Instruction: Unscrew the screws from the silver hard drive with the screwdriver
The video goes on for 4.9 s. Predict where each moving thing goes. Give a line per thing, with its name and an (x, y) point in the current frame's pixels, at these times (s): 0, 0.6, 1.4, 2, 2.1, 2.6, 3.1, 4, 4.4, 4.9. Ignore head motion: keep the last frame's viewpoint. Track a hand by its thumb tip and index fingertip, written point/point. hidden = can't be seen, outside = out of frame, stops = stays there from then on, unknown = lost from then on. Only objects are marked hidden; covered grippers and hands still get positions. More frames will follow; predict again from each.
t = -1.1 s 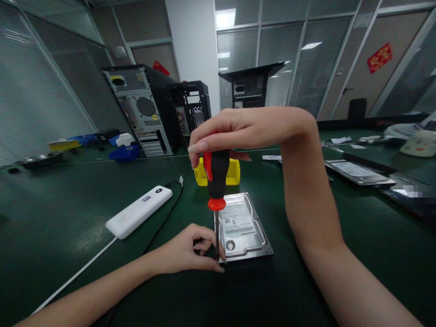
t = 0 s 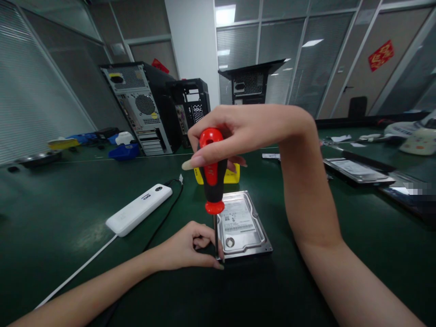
right hand: (191, 167)/(208, 166) (176, 163)/(186, 175) (191, 158)/(186, 161) (195, 145)/(195, 157) (192, 146)/(198, 156) (191, 152)/(206, 150) (180, 159)/(199, 168) (189, 151)/(189, 165) (191, 136)/(193, 163) (191, 154)/(213, 165)

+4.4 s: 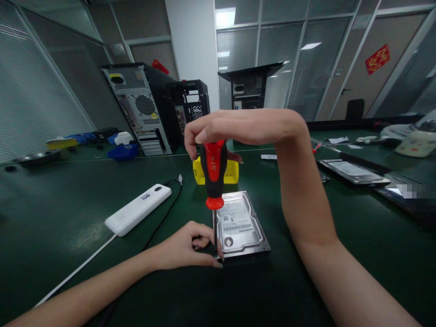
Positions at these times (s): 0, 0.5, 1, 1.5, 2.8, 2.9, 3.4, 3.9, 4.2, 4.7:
right hand: (191, 137)/(193, 163) (191, 154)/(212, 165) (191, 140)/(176, 162) (187, 144)/(184, 165) (179, 157)/(203, 161) (174, 158)/(205, 162) (190, 155)/(208, 161) (194, 155)/(190, 155) (188, 161)/(196, 163) (185, 164)/(186, 163)

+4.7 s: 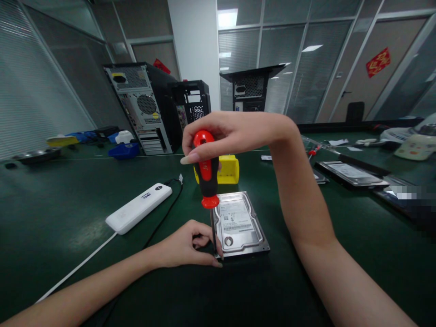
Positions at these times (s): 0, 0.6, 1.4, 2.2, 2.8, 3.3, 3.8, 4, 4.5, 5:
red and black screwdriver: (208, 183) (208, 184) (207, 183) (205, 183) (206, 178) (208, 179) (209, 177) (210, 178) (219, 178) (216, 179)
left hand: (220, 270)/(221, 260) (221, 269)/(221, 260) (221, 267)/(221, 260) (211, 226)/(209, 222) (212, 218)/(214, 218) (211, 218)/(214, 220) (209, 217)/(213, 219) (210, 217)/(213, 219) (212, 210)/(216, 218) (222, 263)/(221, 248)
right hand: (188, 164)/(189, 162) (191, 136)/(174, 161) (179, 127)/(197, 161) (183, 136)/(179, 162) (176, 150)/(197, 160) (180, 150)/(189, 159) (185, 151)/(179, 156) (198, 165)/(180, 157) (195, 169)/(210, 165) (202, 160)/(189, 156)

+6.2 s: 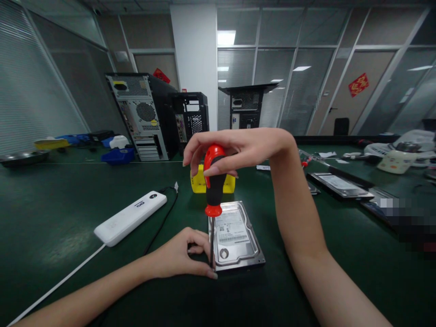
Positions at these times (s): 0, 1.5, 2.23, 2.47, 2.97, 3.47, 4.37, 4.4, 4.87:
red and black screwdriver: (215, 193) (213, 193) (212, 192) (213, 190) (210, 183) (221, 178) (231, 180) stops
silver hard drive: (233, 235) (233, 235) (233, 235) (233, 235) (235, 228) (240, 215) stops
left hand: (217, 282)/(215, 273) (214, 280)/(214, 273) (213, 283)/(213, 273) (215, 282)/(213, 272) (219, 266)/(214, 262) (230, 244)/(224, 240) (187, 181)/(186, 182) unknown
right hand: (209, 175)/(187, 165) (192, 154)/(198, 174) (199, 158)/(195, 171) (197, 160)/(192, 171) (193, 163)/(192, 169) (207, 160)/(201, 163) (229, 164)/(220, 161) (229, 163)/(220, 161) (231, 166)/(222, 163)

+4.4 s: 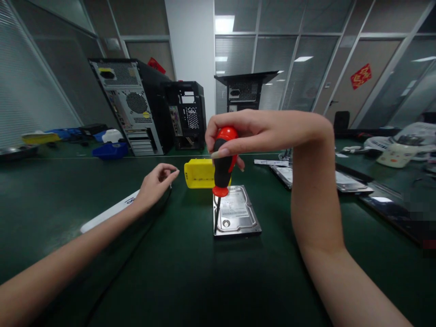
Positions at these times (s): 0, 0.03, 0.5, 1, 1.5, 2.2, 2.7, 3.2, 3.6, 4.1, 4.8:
red and black screwdriver: (222, 174) (222, 174) (225, 173) (223, 173) (223, 177) (224, 174) (223, 173) (227, 171) (220, 175) (215, 175) (209, 179)
right hand: (218, 156)/(210, 153) (219, 155)/(210, 153) (222, 158)/(212, 156) (217, 159)/(210, 157) (231, 172)/(210, 160) (208, 166)/(214, 159) (215, 163)/(196, 146) (204, 150)/(218, 155) (207, 145)/(211, 155) (190, 151)/(193, 158) (199, 171)/(179, 155)

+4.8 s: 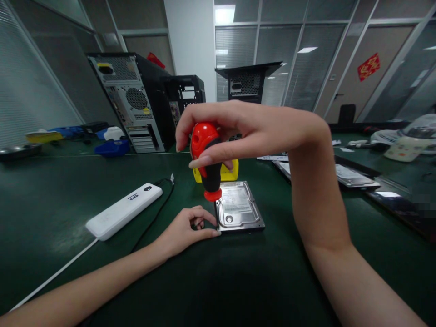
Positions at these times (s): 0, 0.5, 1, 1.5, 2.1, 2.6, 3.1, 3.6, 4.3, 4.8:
right hand: (200, 164)/(179, 149) (203, 165)/(183, 151) (208, 160)/(190, 148) (199, 165)/(202, 151) (202, 164)/(181, 155) (205, 157)/(194, 163) (205, 166)/(185, 149) (201, 163)/(223, 170) (204, 166)/(211, 167) (206, 159)/(190, 151)

